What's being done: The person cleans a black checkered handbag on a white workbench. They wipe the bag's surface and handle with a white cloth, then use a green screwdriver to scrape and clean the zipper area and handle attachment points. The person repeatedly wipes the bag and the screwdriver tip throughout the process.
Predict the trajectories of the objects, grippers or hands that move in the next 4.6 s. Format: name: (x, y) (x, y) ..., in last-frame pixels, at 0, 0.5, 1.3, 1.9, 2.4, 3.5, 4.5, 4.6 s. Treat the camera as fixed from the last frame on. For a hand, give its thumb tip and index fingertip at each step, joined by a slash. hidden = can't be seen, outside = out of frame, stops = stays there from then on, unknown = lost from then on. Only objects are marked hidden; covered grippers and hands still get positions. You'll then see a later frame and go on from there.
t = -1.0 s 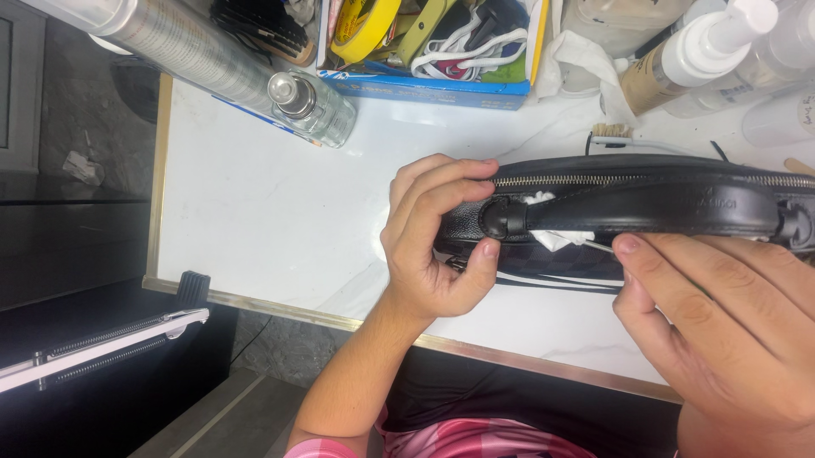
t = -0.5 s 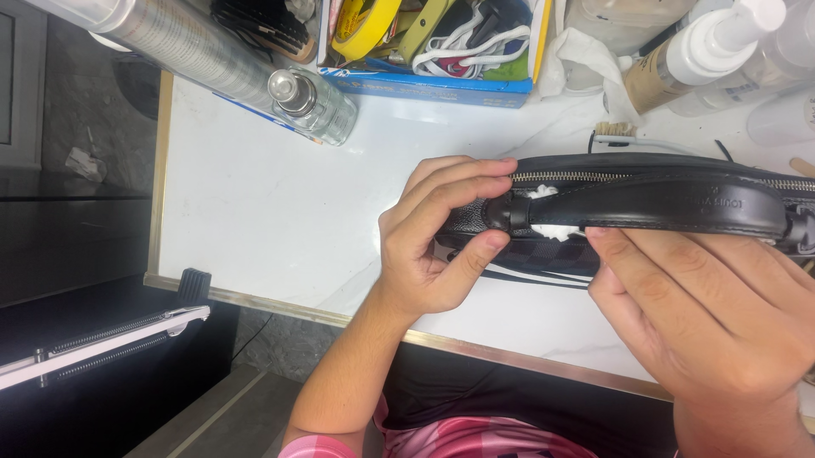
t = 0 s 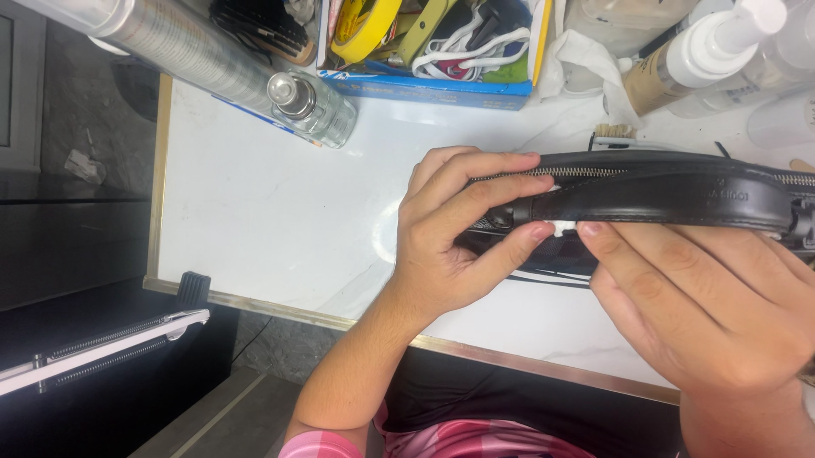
black checkered handbag: (637, 206) (641, 207) (629, 197) (636, 202) (646, 202) (656, 197) stops
green-handled screwdriver: (603, 237) (603, 230) (584, 213) hidden hidden (677, 247) (641, 226) (653, 226)
small white cloth wad: (560, 226) (565, 227) (557, 214) (553, 219) (571, 224) (585, 225) (573, 221) (574, 217)
left hand: (551, 231)/(540, 190) (553, 228)/(544, 190) (507, 219)/(491, 195) (511, 222)/(499, 188) (523, 227)/(518, 179) (531, 229)/(555, 200) stops
right hand: (623, 237)/(598, 222) (665, 248)/(642, 220) (636, 219)/(613, 203) (601, 224)/(583, 205) (640, 242)/(612, 214) (661, 245)/(655, 238) (626, 216)/(628, 214) (631, 214)/(630, 216)

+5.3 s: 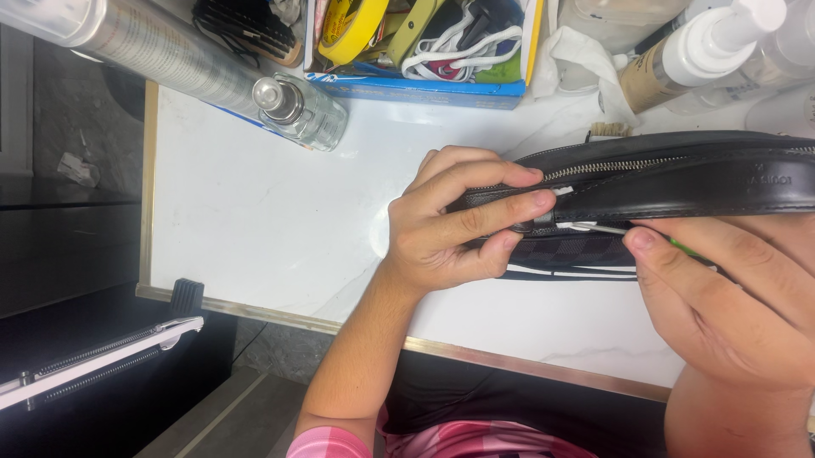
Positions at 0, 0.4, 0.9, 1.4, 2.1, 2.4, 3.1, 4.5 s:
black checkered handbag: (656, 201) (654, 200) (655, 200) (655, 211) (582, 214) (506, 245) (475, 263) (476, 271)
green-handled screwdriver: (672, 243) (673, 242) (671, 233) (705, 303) outside (730, 259) (712, 299) (710, 313)
small white cloth wad: (576, 225) (577, 225) (576, 224) (576, 233) (498, 170) (468, 153) (427, 182) (415, 200)
small white cloth wad: hidden hidden hidden hidden (691, 196) (609, 215) (587, 252) (594, 251)
left hand: (526, 233)/(542, 201) (527, 234)/(543, 202) (524, 235)/(542, 204) (526, 237)/(521, 189) (442, 183)/(434, 145) (419, 139)/(411, 105) (573, 245)/(556, 237) (576, 275)/(570, 269)
right hand: (645, 226)/(643, 237) (643, 228)/(646, 236) (639, 221)/(639, 223) (688, 297)/(720, 276) (715, 246)/(778, 247) (637, 274)/(702, 264) (592, 313)/(672, 287) (585, 327)/(672, 298)

